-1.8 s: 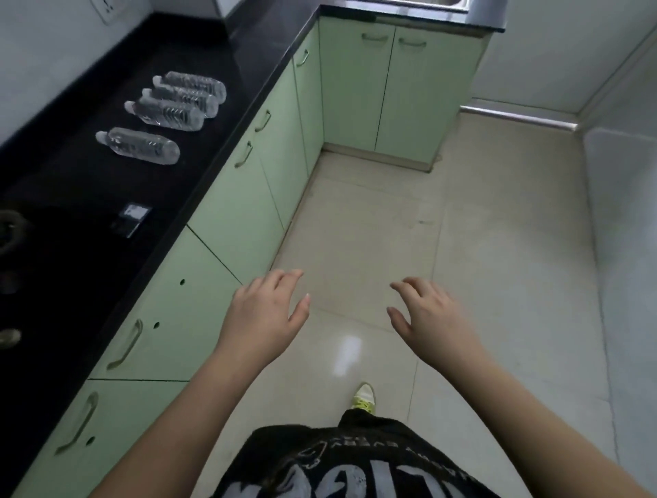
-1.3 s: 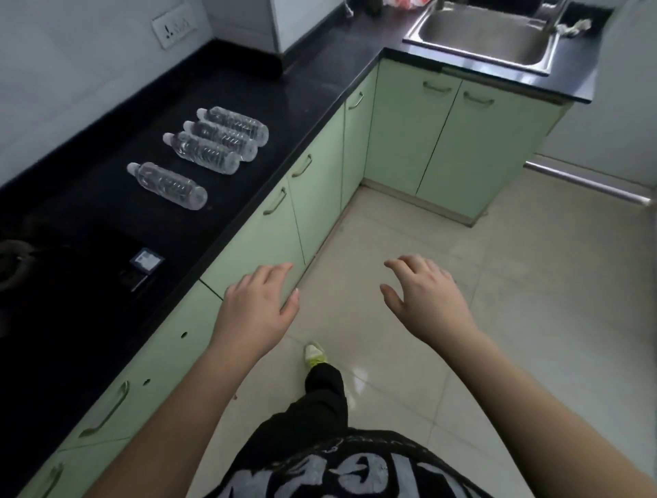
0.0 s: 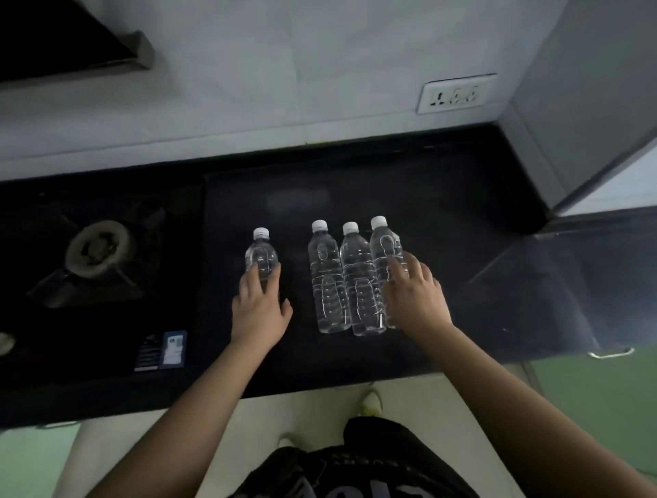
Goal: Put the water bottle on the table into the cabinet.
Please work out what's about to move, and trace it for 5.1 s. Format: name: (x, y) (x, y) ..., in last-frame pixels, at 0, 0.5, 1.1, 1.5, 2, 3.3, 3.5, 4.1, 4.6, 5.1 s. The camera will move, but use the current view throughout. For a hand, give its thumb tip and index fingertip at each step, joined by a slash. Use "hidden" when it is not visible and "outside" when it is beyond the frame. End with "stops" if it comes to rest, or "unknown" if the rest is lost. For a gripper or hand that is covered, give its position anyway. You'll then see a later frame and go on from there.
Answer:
clear water bottle with white cap: (261, 267) (270, 282) (284, 326) (287, 360) outside hidden hidden hidden hidden hidden
clear water bottle with white cap: (389, 267) (394, 280) (412, 313) (431, 355) outside outside outside outside outside outside
left hand: (287, 302)/(274, 265) (286, 313)/(272, 273) (300, 359)/(264, 319) (298, 392)/(262, 352) outside unknown
right hand: (386, 283)/(392, 257) (388, 293)/(394, 260) (402, 346)/(432, 299) (430, 387)/(455, 338) outside outside unknown

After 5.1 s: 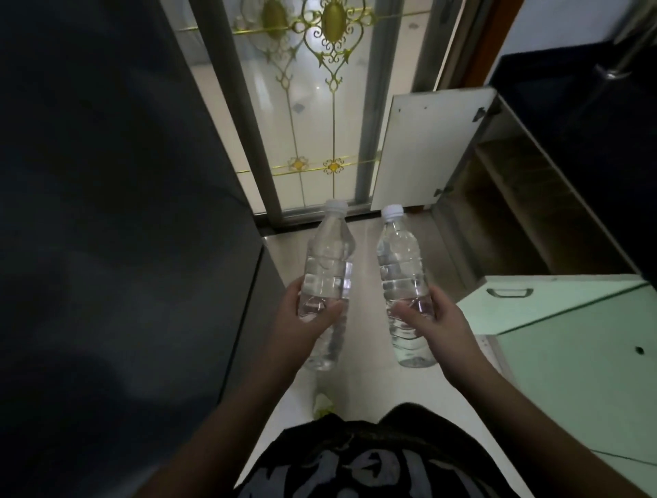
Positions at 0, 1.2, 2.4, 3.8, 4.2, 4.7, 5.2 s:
clear water bottle with white cap: (326, 284) (470, 100) (494, 156) (525, 160) stops
clear water bottle with white cap: (406, 287) (504, 128) (500, 186) (542, 210) (544, 205) (553, 213) (546, 202)
left hand: (342, 305)/(324, 281) (463, 126)/(463, 123) (482, 172)/(488, 170) (517, 175)/(527, 158) (512, 173)/(521, 160) (522, 170)/(532, 155) (488, 179)/(503, 171)
right hand: (396, 307)/(400, 293) (486, 145)/(497, 149) (494, 190)/(499, 205) (523, 214)/(546, 228) (520, 219)/(543, 218) (536, 220)/(556, 223) (503, 209)/(519, 213)

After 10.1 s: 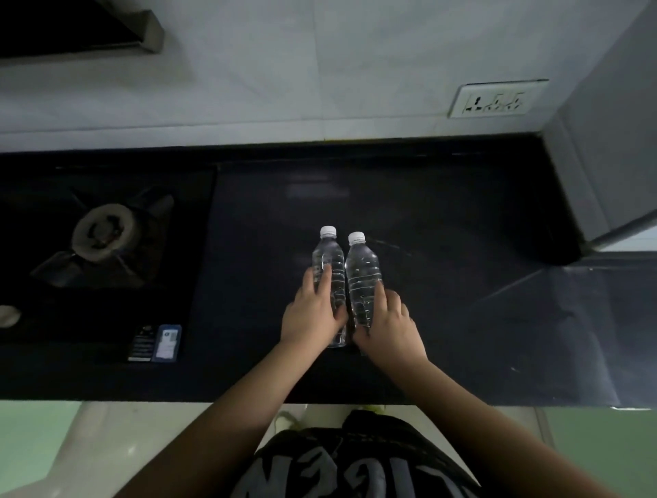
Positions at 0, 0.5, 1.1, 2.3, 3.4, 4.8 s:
clear water bottle with white cap: (330, 282) (323, 273) (307, 317) outside outside outside
clear water bottle with white cap: (364, 284) (369, 276) (387, 311) outside outside outside
left hand: (345, 305)/(326, 263) (330, 306)/(306, 260) (321, 331)/(302, 309) outside unknown
right hand: (357, 325)/(379, 280) (367, 306)/(394, 262) (380, 331)/(392, 309) outside outside outside

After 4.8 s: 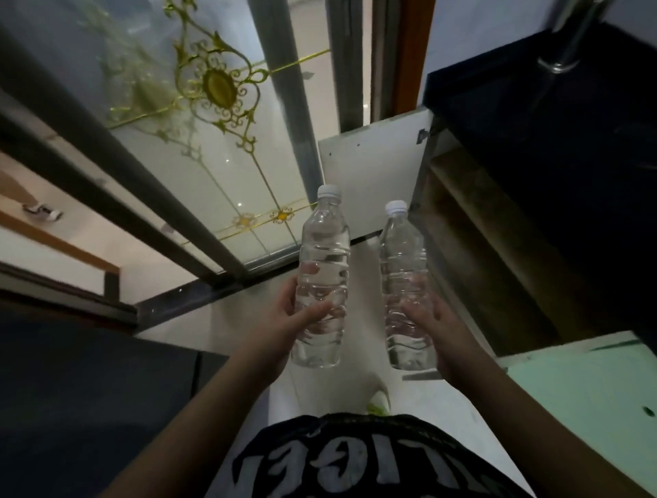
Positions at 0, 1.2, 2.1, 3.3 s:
clear water bottle with white cap: (321, 279) (421, 190) (473, 202) (493, 188)
clear water bottle with white cap: (406, 287) (446, 218) (485, 225) (522, 214)
left hand: (337, 309)/(329, 275) (406, 209)/(419, 187) (463, 217)/(468, 205) (480, 204)/(491, 189)
right hand: (399, 300)/(397, 281) (429, 219)/(440, 221) (471, 224)/(489, 229) (498, 220)/(526, 215)

